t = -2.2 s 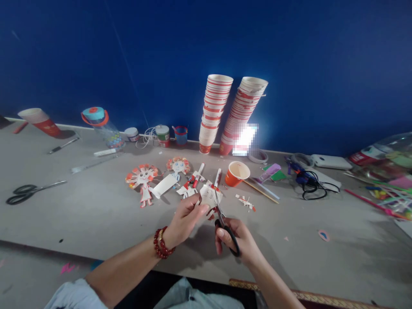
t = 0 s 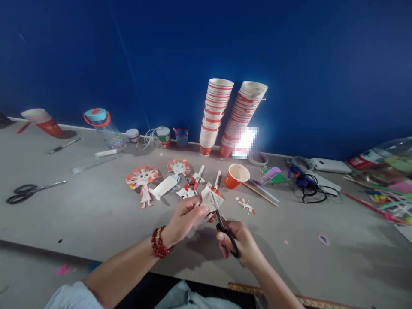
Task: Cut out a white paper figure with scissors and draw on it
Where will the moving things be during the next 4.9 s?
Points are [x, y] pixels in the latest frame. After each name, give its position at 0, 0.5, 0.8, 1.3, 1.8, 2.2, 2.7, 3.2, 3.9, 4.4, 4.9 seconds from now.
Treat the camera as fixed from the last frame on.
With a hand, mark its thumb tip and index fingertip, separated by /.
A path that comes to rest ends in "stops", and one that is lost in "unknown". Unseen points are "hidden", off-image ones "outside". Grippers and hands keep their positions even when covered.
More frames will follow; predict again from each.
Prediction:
white paper figure: [211, 202] [211, 203] [211, 203] [210, 205] [210, 207] [209, 207] [209, 207] [209, 206] [209, 206] [209, 207] [210, 211]
left hand: [207, 206]/[210, 212] [208, 208]/[210, 215] [208, 209]/[209, 217] [209, 210]/[208, 217] [210, 211]/[209, 218] [209, 211]/[209, 216] [205, 212]/[208, 218] stops
right hand: [215, 233]/[224, 246] [217, 235]/[218, 243] [217, 234]/[217, 242] [215, 233]/[214, 241] [215, 231]/[213, 243] [214, 232]/[213, 242] [215, 239]/[216, 244] [214, 238]/[220, 244] [214, 236]/[220, 245] [214, 237]/[218, 245] [215, 237]/[216, 245]

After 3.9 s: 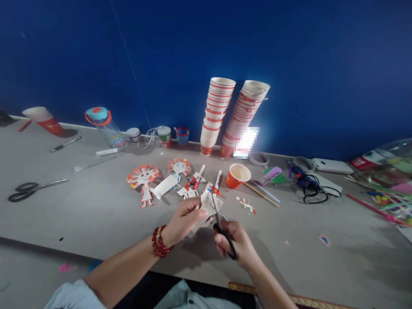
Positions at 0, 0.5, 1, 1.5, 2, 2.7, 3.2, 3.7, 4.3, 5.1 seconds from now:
black-handled scissors: [219, 226] [219, 226] [220, 227] [221, 229] [221, 230] [221, 232] [220, 232] [221, 232] [220, 230] [231, 237]
white paper figure: [210, 206] [210, 207] [211, 211] [214, 214] [213, 216] [213, 219] [213, 220] [211, 219] [208, 218] [220, 225]
right hand: [215, 236]/[221, 245] [215, 237]/[218, 244] [216, 237]/[216, 245] [215, 234]/[214, 243] [214, 236]/[213, 245] [214, 238]/[213, 245] [213, 238]/[212, 245] [213, 239]/[211, 244] [216, 240]/[212, 245] [219, 243]/[212, 242]

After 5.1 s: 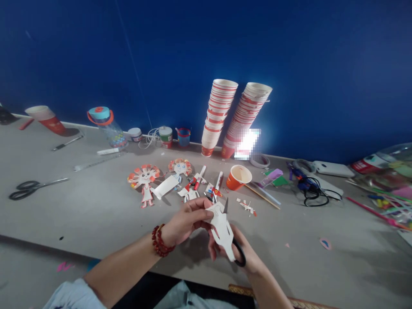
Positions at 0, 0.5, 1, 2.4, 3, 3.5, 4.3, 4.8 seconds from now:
black-handled scissors: [232, 239] [222, 234] [220, 236] [222, 235] [222, 234] [221, 233] [227, 231] [227, 231]
left hand: [214, 213]/[210, 215] [216, 218]/[209, 227] unknown
right hand: [220, 245]/[213, 243] [212, 240]/[214, 243] [210, 243]/[215, 249] [208, 235]/[215, 255] [209, 235]/[218, 254] [212, 241]/[221, 248] [227, 249]/[226, 247] [226, 249]/[225, 248]

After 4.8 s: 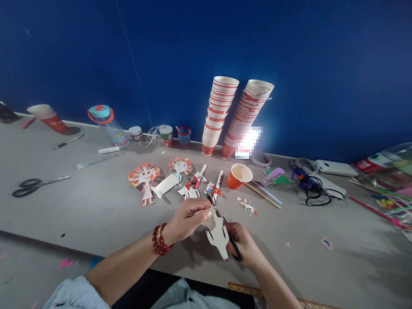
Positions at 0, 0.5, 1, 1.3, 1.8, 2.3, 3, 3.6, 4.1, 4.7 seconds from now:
white paper figure: [217, 232] [214, 230] [212, 230] [209, 228] [207, 205] [207, 207] [208, 205] [208, 207] [208, 202] [203, 198]
left hand: [210, 210]/[199, 220] [210, 208]/[205, 219] [210, 209]/[203, 220] [211, 206]/[208, 215] [215, 207]/[213, 211] [215, 210]/[209, 214] [214, 209]/[211, 212] [212, 207]/[206, 210] [208, 197]/[205, 197] [210, 200]/[211, 210]
right hand: [226, 248]/[225, 247] [223, 245]/[224, 248] [221, 245]/[224, 249] [215, 239]/[227, 249] [214, 233]/[220, 245] [214, 234]/[224, 247] [216, 234]/[230, 250] [216, 233]/[231, 249] [216, 230]/[229, 245] [213, 228]/[224, 243]

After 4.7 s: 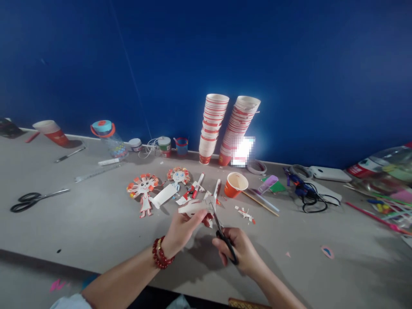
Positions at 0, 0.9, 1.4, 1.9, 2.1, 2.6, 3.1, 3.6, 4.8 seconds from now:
white paper figure: [200, 207] [199, 206] [203, 205] [205, 201] [205, 201] [206, 202] stops
left hand: [206, 209]/[208, 219] [205, 209]/[205, 219] [203, 205]/[203, 212] [205, 212]/[205, 218] [205, 211]/[206, 218] [205, 211]/[208, 217] [205, 211]/[206, 217] [206, 212]/[206, 218] [206, 212]/[206, 220]

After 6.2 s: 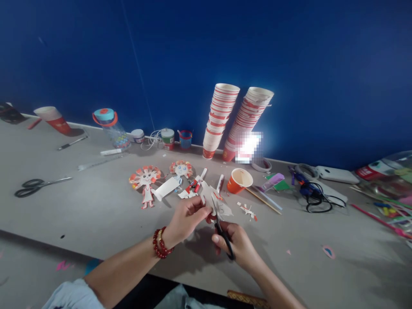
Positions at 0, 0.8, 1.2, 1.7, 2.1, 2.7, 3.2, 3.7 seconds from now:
white paper figure: [212, 200] [209, 205] [214, 212] stops
left hand: [211, 208]/[211, 215] [212, 206]/[205, 206] [214, 214]/[206, 215] [214, 217]/[214, 218] stops
right hand: [211, 236]/[217, 243] [221, 240]/[221, 249] [225, 242]/[221, 248] [222, 242]/[221, 248] [220, 240]/[222, 246] stops

